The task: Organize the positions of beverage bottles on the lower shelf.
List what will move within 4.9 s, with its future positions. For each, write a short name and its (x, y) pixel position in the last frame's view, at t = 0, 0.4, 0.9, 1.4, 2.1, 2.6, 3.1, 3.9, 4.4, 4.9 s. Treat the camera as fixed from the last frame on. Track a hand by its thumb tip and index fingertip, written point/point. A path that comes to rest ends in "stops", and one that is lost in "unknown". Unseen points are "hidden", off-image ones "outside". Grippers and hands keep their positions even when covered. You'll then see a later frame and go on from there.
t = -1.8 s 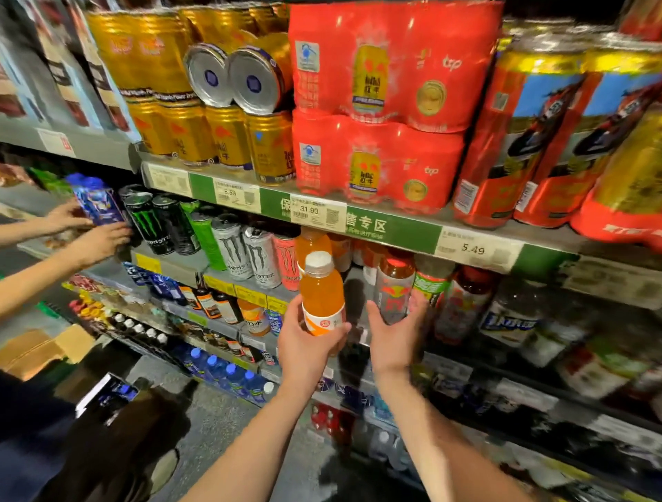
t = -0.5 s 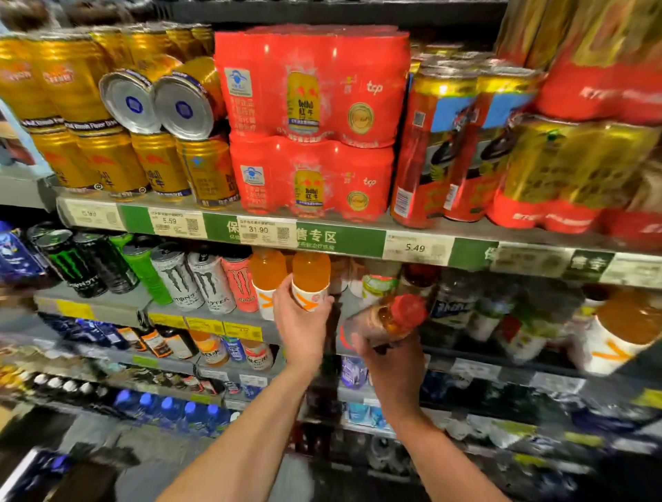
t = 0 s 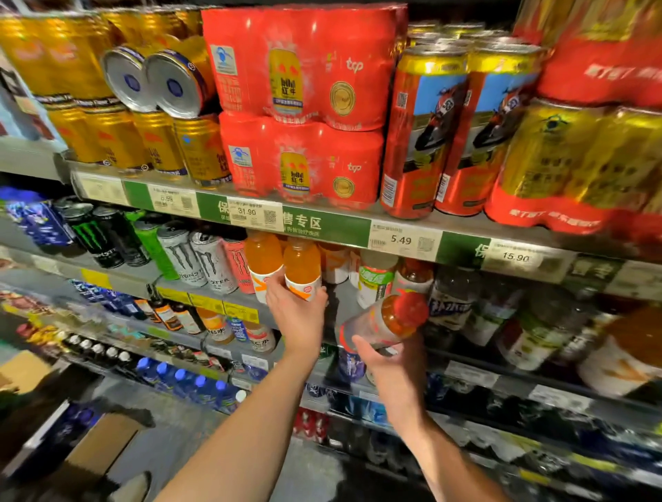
red-capped bottle with silver label: (383, 322) (386, 324) (468, 351) outside outside outside (639, 344) (623, 341) (625, 348) (625, 348)
orange drink bottle with white cap: (626, 354) (626, 354) (626, 354) (626, 354) (639, 339) (655, 365) (612, 374) (537, 372) (386, 334) (331, 282)
left hand: (322, 289)/(286, 271) (317, 293)/(280, 277) (399, 333)/(372, 310) (618, 409)/(614, 369) outside/(611, 339) outside/(648, 357) (661, 416)/(585, 365) (576, 403)/(526, 370) (422, 358)/(377, 335) (352, 303)/(311, 272)
right hand: (353, 342)/(374, 322) (351, 334)/(376, 323) (419, 355)/(463, 347) (648, 450)/outside outside outside (644, 369)/outside (590, 378)/outside (430, 358)/(457, 340) (356, 320)/(369, 312)

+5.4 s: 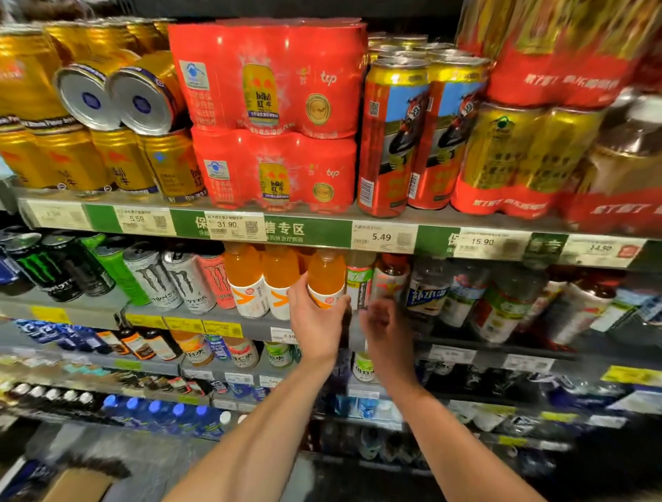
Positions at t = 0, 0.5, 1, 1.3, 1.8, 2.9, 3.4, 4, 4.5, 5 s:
red-capped bottle with silver label: (389, 282) (389, 282) (389, 282) (389, 282) (389, 282) (387, 285) (383, 294) (491, 334) outside outside
left hand: (348, 294)/(306, 272) (338, 294)/(297, 281) (338, 296)/(297, 277) (339, 301)/(304, 287) (375, 313)/(369, 296) (329, 303)/(316, 308) (325, 306)/(306, 297) (441, 337)/(429, 330) (619, 368)/(617, 348) (643, 316)/(597, 289)
right hand: (362, 311)/(366, 309) (373, 325)/(377, 323) (386, 312)/(396, 308) (398, 304)/(409, 309) (404, 294)/(440, 303) (359, 297)/(405, 295) (358, 304)/(402, 291) (448, 336)/(490, 329) (642, 375)/outside outside

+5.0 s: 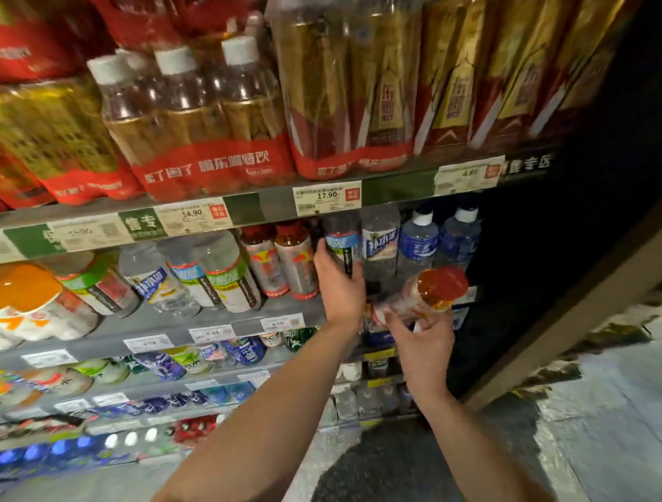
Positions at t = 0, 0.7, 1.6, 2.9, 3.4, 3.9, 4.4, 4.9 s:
red-capped bottle with silver label: (418, 299) (425, 294) (343, 256) (329, 256) stops
cloudy bottle with light blue and white label: (342, 244) (344, 242) (272, 288) outside outside (7, 331) (24, 330) (91, 314)
clear bottle with blue and yellow label: (158, 282) (158, 282) (158, 282) (158, 282) (158, 282) (158, 282) (164, 276) (143, 301)
left hand: (354, 256)/(320, 240) (363, 257)/(327, 242) (302, 310)/(259, 287) (40, 347)/outside (20, 361)/outside (33, 359)/(4, 333) (56, 364)/(16, 334) (115, 344)/(88, 312)
right hand: (384, 312)/(412, 296) (390, 313)/(417, 295) (324, 275)/(346, 257) (81, 312)/(107, 289) (69, 301)/(91, 285) (91, 298)/(128, 286) (139, 287)/(188, 271) (125, 312)/(152, 296)

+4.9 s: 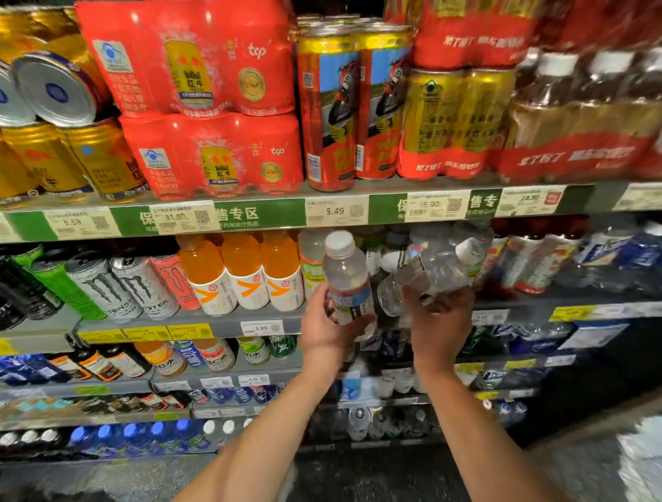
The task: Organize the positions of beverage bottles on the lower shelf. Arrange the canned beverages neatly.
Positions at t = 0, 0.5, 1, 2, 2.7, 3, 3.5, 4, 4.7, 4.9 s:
cloudy bottle with light blue and white label: (350, 286) (382, 263) (387, 262) (395, 260) stops
clear bottle with blue and yellow label: (429, 276) (479, 278) (485, 282) (645, 303) outside outside outside (661, 267) (589, 256) (595, 253)
clear bottle with blue and pink label: (596, 248) (596, 248) (596, 248) (596, 248) (592, 247) (592, 247) (608, 252) (630, 252) stops
left hand: (372, 317)/(343, 284) (409, 281)/(367, 256) (410, 278)/(374, 254) (599, 310)/(600, 287) (620, 263)/(588, 240) (616, 270)/(588, 240) (624, 269)/(600, 244) (577, 262)/(565, 262) (553, 273)/(535, 265) (549, 279)/(539, 272)
right hand: (405, 285)/(440, 273) (460, 284)/(487, 275) (462, 298)/(496, 280) (624, 309)/outside outside outside outside (649, 286)/outside (574, 261)/(612, 254) (580, 258)/(622, 247)

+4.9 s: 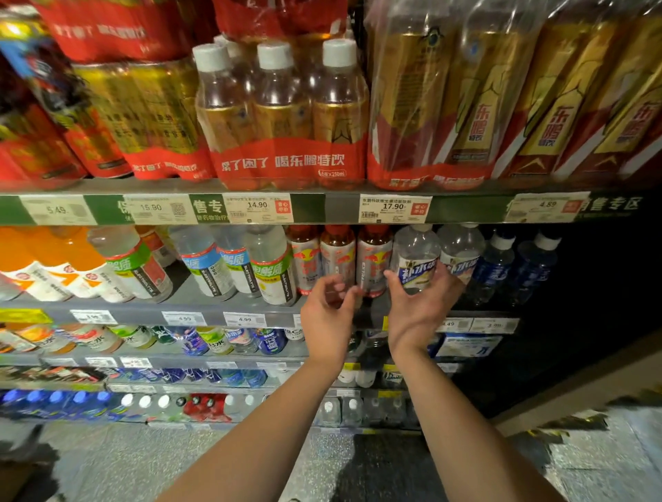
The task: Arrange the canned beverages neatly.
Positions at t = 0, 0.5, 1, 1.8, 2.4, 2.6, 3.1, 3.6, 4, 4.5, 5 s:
cloudy bottle with green and white label: (272, 266) (272, 266) (275, 256) (250, 285) (175, 260) (177, 256) (186, 253) (180, 263) stops
cloudy bottle with green and white label: (134, 265) (134, 265) (134, 265) (137, 258) (147, 260) (147, 259) (156, 258) (151, 270) stops
left hand: (355, 288)/(343, 281) (262, 300)/(247, 297) (159, 285)/(142, 277) (136, 274)/(107, 262) (132, 287)/(115, 270) (133, 287)/(116, 271) (133, 287)/(123, 275) (140, 306)/(133, 295) (205, 374)/(183, 343) (269, 436)/(247, 403) (318, 410)/(300, 385)
right hand: (386, 269)/(437, 259) (287, 310)/(307, 298) (241, 276)/(268, 262) (202, 294)/(236, 276) (120, 282)/(166, 266) (132, 276)/(171, 260) (145, 271)/(180, 268) (159, 299)/(190, 295) (228, 371)/(250, 365) (290, 413)/(313, 411) (337, 384)/(357, 382)

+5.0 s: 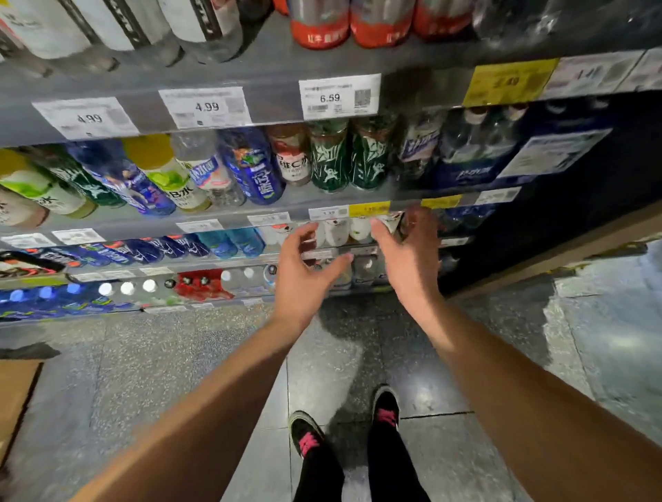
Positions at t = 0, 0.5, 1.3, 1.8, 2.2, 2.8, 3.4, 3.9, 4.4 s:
bottle with dark green label: (370, 153) (374, 150) (349, 190) (271, 201) (288, 211) (249, 190) (203, 166) stops
clear bottle with blue and pink label: (207, 169) (207, 169) (207, 169) (207, 164) (207, 161) (164, 195) (128, 216) (164, 206) (312, 181)
left hand: (351, 255)/(318, 228) (353, 182)/(318, 171) (284, 200)/(261, 187) (224, 172)/(177, 164) (223, 161)/(184, 163) (183, 205)/(141, 207) (143, 224)/(105, 220) (188, 213)/(142, 210) (343, 194)/(294, 192)
right hand: (373, 220)/(399, 216) (356, 169)/(395, 144) (322, 215)/(345, 202) (246, 223)/(268, 207) (266, 231)/(279, 223) (218, 208)/(255, 193) (190, 178)/(219, 161) (189, 245)/(211, 205) (327, 223)/(344, 194)

